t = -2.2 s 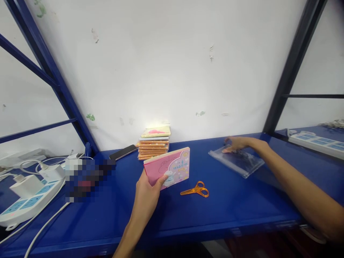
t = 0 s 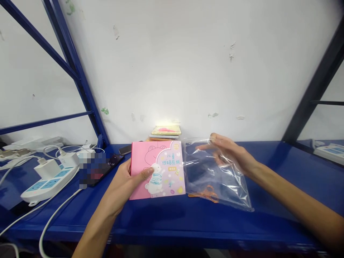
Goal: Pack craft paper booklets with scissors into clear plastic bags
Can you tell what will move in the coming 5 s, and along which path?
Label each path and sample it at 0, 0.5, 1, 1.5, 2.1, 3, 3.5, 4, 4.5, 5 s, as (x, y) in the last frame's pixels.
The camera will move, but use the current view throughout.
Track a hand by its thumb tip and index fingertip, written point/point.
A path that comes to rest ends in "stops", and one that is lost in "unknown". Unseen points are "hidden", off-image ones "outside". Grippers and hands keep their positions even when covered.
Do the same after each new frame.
pink craft paper stack: (156, 169) (156, 169) (156, 164) (158, 164) (159, 164) (172, 169) (183, 156) (183, 172) (158, 169) (157, 169)
pink rabbit cover card: (166, 172) (166, 172) (168, 167) (170, 167) (170, 166) (177, 161) (184, 142) (182, 182) (158, 176) (158, 177)
orange scissors: (205, 194) (205, 194) (205, 194) (205, 194) (205, 194) (205, 194) (205, 194) (205, 194) (202, 187) (187, 160)
clear plastic bag: (216, 174) (219, 177) (217, 173) (220, 170) (212, 172) (202, 153) (195, 168) (185, 175) (158, 171) (157, 171)
left hand: (157, 167)/(152, 156) (156, 166)/(151, 154) (156, 161)/(151, 154) (156, 165)/(151, 151) (157, 164)/(151, 151) (158, 171)/(161, 163) (168, 167)/(145, 147) (170, 163)/(170, 162) (143, 155)/(145, 155) (149, 157)/(146, 158)
right hand: (211, 140)/(217, 148) (209, 145)/(215, 151) (210, 146)/(209, 148) (209, 145)/(211, 148) (207, 145)/(212, 151) (200, 157)/(197, 151) (199, 165)/(195, 161) (192, 166)/(187, 162) (200, 191)/(203, 187) (185, 165)/(184, 164)

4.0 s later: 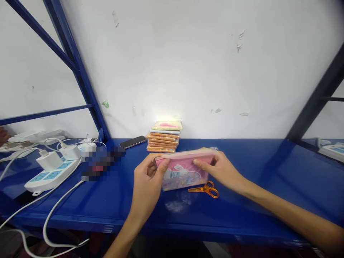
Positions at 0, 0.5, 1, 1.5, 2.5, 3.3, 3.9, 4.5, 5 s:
pink craft paper stack: (184, 168) (158, 164) (157, 164) (157, 164) (168, 175) (177, 198) (178, 197) (178, 197) (173, 197)
pink rabbit cover card: (183, 177) (158, 171) (158, 172) (159, 173) (168, 184) (178, 205) (179, 204) (178, 204) (174, 205)
orange scissors: (206, 189) (202, 183) (186, 156) (166, 140) (163, 193) (174, 208) (174, 208) (174, 209) (171, 213)
clear plastic bag: (186, 170) (158, 165) (158, 165) (158, 166) (169, 177) (178, 200) (179, 199) (179, 199) (174, 199)
left hand: (171, 158)/(171, 157) (143, 149)/(145, 150) (149, 151)/(146, 152) (152, 154)/(147, 150) (155, 157)/(155, 151) (166, 176)/(170, 180) (167, 178)/(173, 180) (157, 169)/(162, 168) (157, 170)/(155, 172)
right hand: (193, 162)/(188, 158) (200, 186)/(204, 183) (185, 161)/(185, 159) (169, 141)/(165, 131) (173, 156)/(171, 154) (181, 173)/(179, 176) (182, 170)/(182, 176) (189, 158)/(193, 168) (184, 161)/(192, 177)

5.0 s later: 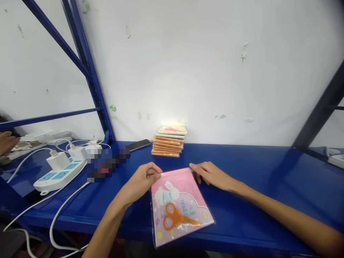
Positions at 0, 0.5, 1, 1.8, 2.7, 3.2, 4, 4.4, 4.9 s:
pink craft paper stack: (180, 202) (175, 152) (173, 128) (174, 128) (174, 128) (174, 128) (205, 171) (200, 180) (201, 181)
pink rabbit cover card: (181, 210) (175, 158) (173, 127) (174, 127) (174, 127) (174, 127) (211, 174) (207, 183) (207, 184)
orange scissors: (178, 218) (174, 161) (171, 128) (172, 127) (172, 127) (172, 127) (216, 176) (211, 187) (211, 187)
clear plastic bag: (181, 204) (175, 153) (173, 128) (174, 128) (174, 128) (174, 128) (205, 173) (201, 181) (202, 182)
left hand: (163, 173)/(161, 175) (144, 153)/(147, 152) (148, 159)/(149, 159) (159, 173)/(161, 173) (168, 176)/(154, 165) (168, 177)/(154, 166) (169, 169)/(163, 158) (177, 178)/(181, 164) (179, 179)/(183, 170)
right hand: (191, 165)/(198, 182) (189, 150)/(184, 152) (190, 126)/(188, 130) (203, 155)/(206, 160) (203, 154)/(203, 159) (180, 123)/(187, 135) (210, 151)/(206, 152) (204, 161)/(197, 160) (204, 162)/(198, 161)

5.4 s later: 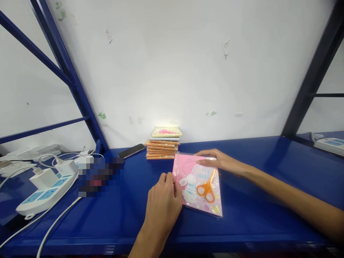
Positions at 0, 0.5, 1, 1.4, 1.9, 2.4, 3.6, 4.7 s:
pink craft paper stack: (197, 182) (195, 184) (195, 185) (195, 184) (193, 182) (179, 175) (157, 163) (189, 172)
pink rabbit cover card: (203, 185) (201, 187) (201, 187) (201, 187) (200, 186) (187, 179) (165, 165) (196, 171)
orange scissors: (207, 188) (206, 189) (206, 190) (206, 189) (207, 188) (207, 183) (195, 171) hidden
clear plastic bag: (198, 183) (196, 185) (196, 186) (195, 186) (195, 184) (205, 182) (221, 157) (207, 150)
left hand: (173, 184)/(175, 187) (168, 185)/(171, 187) (163, 184)/(172, 184) (161, 182)/(167, 186) (174, 178)/(173, 187) (166, 173)/(165, 180) (145, 168)/(143, 166) (173, 174)/(175, 176)
right hand: (198, 163)/(192, 161) (198, 165)/(189, 161) (198, 166)/(190, 163) (198, 165)/(191, 163) (198, 163)/(190, 158) (204, 164)/(194, 158) (223, 134)/(222, 131) (199, 158)/(200, 170)

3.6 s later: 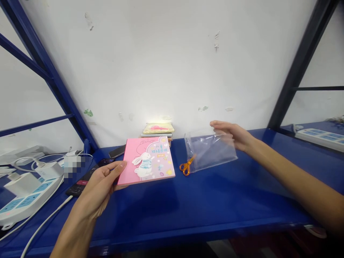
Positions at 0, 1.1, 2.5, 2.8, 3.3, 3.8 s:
pink craft paper stack: (147, 161) (179, 167) (141, 176) (167, 176) (169, 187) (169, 187)
pink rabbit cover card: (155, 162) (186, 166) hidden (220, 167) (216, 173) (216, 173)
clear plastic bag: (211, 150) (196, 144) stops
left hand: (134, 166)/(132, 164) (164, 170)/(166, 172) (132, 178)/(129, 174) (157, 179)/(155, 175) (139, 174)/(142, 177) (129, 168)/(127, 183)
right hand: (213, 128)/(212, 126) (190, 153)/(191, 165) unknown

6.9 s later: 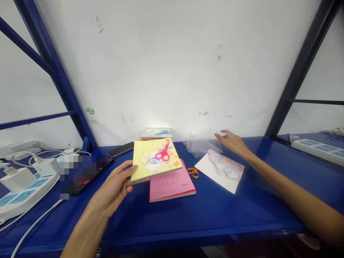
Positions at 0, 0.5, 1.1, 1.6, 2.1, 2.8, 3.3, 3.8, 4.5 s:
pink rabbit cover card: (221, 170) (221, 170) (221, 170) (221, 170) (221, 170) (221, 170) (221, 170) (213, 171) (210, 171)
yellow craft paper stack: (155, 159) (178, 168) (164, 160) (179, 168) (135, 163) (128, 181) (132, 180) stops
yellow rabbit cover card: (162, 159) (184, 170) (171, 161) (187, 167) (213, 137) (251, 153) (248, 163) (245, 174) (243, 177)
pink scissors: (163, 153) (186, 165) (188, 156) stops
left hand: (141, 168)/(140, 161) (165, 170)/(161, 167) (152, 166)/(147, 162) (166, 173)/(165, 167) (120, 164)/(122, 160) (114, 183)/(115, 182) (118, 181)/(116, 184) (120, 180)/(118, 183) (117, 171)/(116, 176)
right hand: (214, 135)/(216, 133) (187, 161)/(188, 168) (196, 150)/(195, 149) (191, 156)/(193, 169) (219, 127)/(212, 128) (250, 144)/(251, 150) unknown

